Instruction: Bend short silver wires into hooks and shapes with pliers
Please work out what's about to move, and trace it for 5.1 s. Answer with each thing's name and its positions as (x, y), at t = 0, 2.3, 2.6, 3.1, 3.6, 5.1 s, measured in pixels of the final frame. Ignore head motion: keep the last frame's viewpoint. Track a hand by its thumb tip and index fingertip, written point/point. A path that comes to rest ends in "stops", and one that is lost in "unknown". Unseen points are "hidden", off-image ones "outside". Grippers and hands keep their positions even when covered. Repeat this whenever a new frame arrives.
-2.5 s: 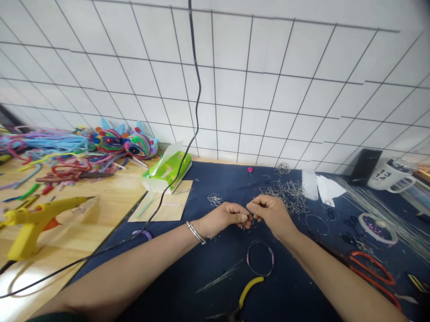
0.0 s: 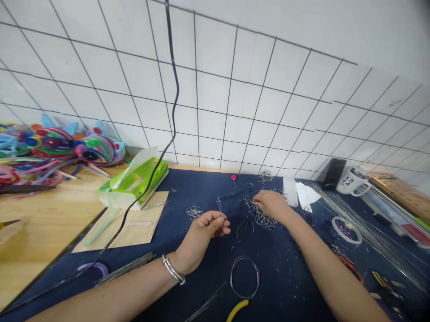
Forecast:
small bundle of short silver wires: (220, 209) (222, 211) (223, 211) (223, 211) (222, 210) (227, 215)
right hand: (258, 203)/(257, 204) (282, 215)/(275, 215) (271, 216)/(267, 218) (270, 199)/(269, 201) (259, 203)/(258, 204) (231, 221)/(230, 226)

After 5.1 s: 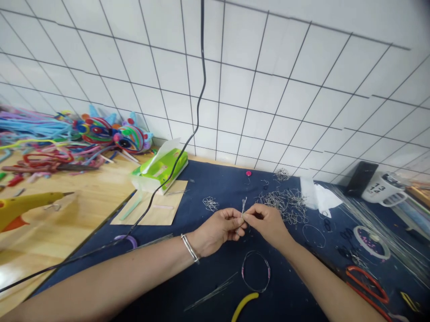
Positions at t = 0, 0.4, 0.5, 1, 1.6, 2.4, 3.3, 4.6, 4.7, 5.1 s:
small bundle of short silver wires: (243, 209) (244, 216) (244, 211) (245, 213) (246, 224) (247, 221) (248, 222) (247, 226) stops
left hand: (244, 219)/(243, 221) (245, 223)/(243, 223) (244, 222)/(242, 222) (246, 222)/(244, 224) (248, 227)/(246, 228) (248, 229)/(251, 232) (249, 228)/(249, 232) (250, 239)/(245, 238) (249, 239)/(245, 237) (248, 234)/(249, 233)

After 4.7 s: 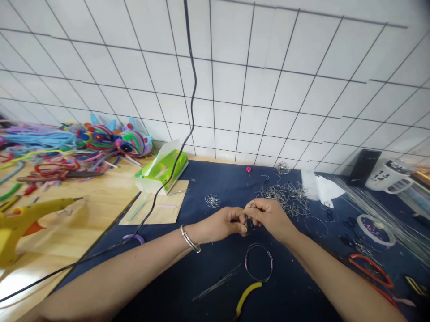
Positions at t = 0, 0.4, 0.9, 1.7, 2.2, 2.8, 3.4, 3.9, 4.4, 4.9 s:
small bundle of short silver wires: (245, 216) (247, 218) (248, 217) (239, 211) (236, 210) (242, 212) (237, 214) (230, 210) (226, 215) (235, 209)
left hand: (249, 230)/(245, 229) (247, 226)/(249, 225) (248, 222)/(246, 224) (243, 218)/(244, 217) (237, 217)/(239, 215) (208, 189)/(235, 193) (199, 188)/(227, 197) (204, 188)/(229, 197) (196, 172)/(210, 174) (234, 205)/(237, 209)
right hand: (248, 209)/(248, 216) (248, 209)/(249, 216) (249, 206)/(250, 215) (245, 209)/(243, 211) (239, 210)/(238, 214) (234, 213)/(233, 217) (226, 220)/(224, 222) (223, 214)/(222, 219) (223, 217)/(222, 221) (239, 208)/(239, 212)

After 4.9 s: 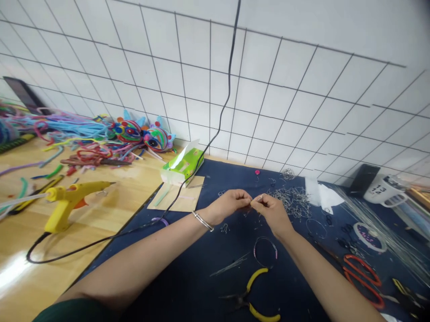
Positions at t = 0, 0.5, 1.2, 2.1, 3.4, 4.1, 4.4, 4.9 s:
small bundle of short silver wires: (252, 203) (257, 213) (260, 218) (255, 224) (313, 248) (424, 293) outside outside
red-handled scissors: (352, 270) (352, 270) (352, 270) (352, 270) (366, 282) outside outside outside
left hand: (253, 200)/(254, 203) (262, 219)/(259, 220) (262, 222)/(259, 225) (263, 223)/(262, 225) (318, 254)/(312, 257) outside/(418, 301) outside outside
right hand: (255, 203)/(255, 207) (260, 211)/(261, 216) (266, 210)/(265, 213) (260, 213)/(263, 215) (377, 293)/(372, 266) outside outside outside

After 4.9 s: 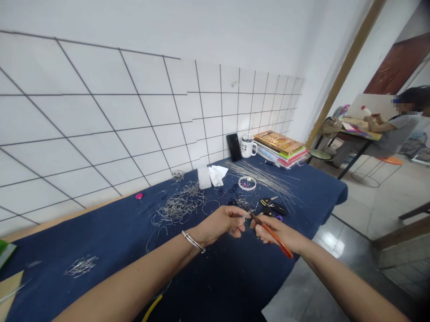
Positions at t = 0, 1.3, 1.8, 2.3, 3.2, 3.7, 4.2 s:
small bundle of short silver wires: (247, 214) (248, 217) (246, 220) (248, 219) (208, 223) (165, 257) (118, 271)
red-handled scissors: (266, 230) (265, 229) (262, 232) (263, 229) (261, 239) (226, 249) (221, 253)
left hand: (248, 221)/(250, 218) (248, 221)/(251, 221) (246, 226)/(249, 226) (248, 224)/(251, 225) (214, 219)/(218, 217) (168, 256)/(175, 250) (114, 280)/(131, 271)
right hand: (257, 230)/(254, 231) (260, 235)/(256, 235) (253, 234)/(256, 238) (253, 233)/(258, 236) (256, 248)/(256, 233) (224, 256)/(222, 223) (233, 253)/(226, 235)

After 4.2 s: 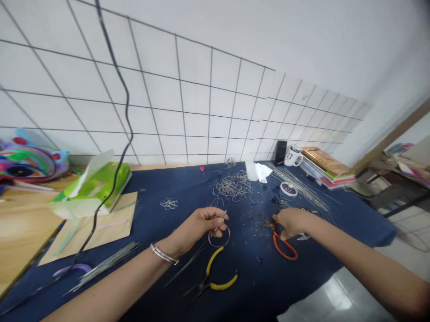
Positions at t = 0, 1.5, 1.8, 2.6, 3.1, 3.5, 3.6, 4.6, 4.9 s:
small bundle of short silver wires: (222, 215) (212, 208) (195, 215) (200, 213) (194, 215) (196, 214) (195, 211) (193, 215) (194, 216)
red-handled scissors: (277, 236) (270, 216) stops
left hand: (224, 219)/(227, 219) (213, 211)/(215, 213) (199, 218)/(199, 222) (197, 218)/(203, 221) (184, 221)/(193, 220) (188, 215)/(197, 214) (189, 211)/(196, 208) (193, 212)/(198, 213) (193, 214)/(194, 217)
right hand: (286, 241)/(276, 225) (226, 206)/(221, 204) (197, 215)/(195, 214) (204, 205)/(205, 209) (202, 214)/(199, 215) (204, 212)/(203, 218) (203, 210)/(202, 216) (195, 219)/(195, 228) (193, 221)/(191, 228)

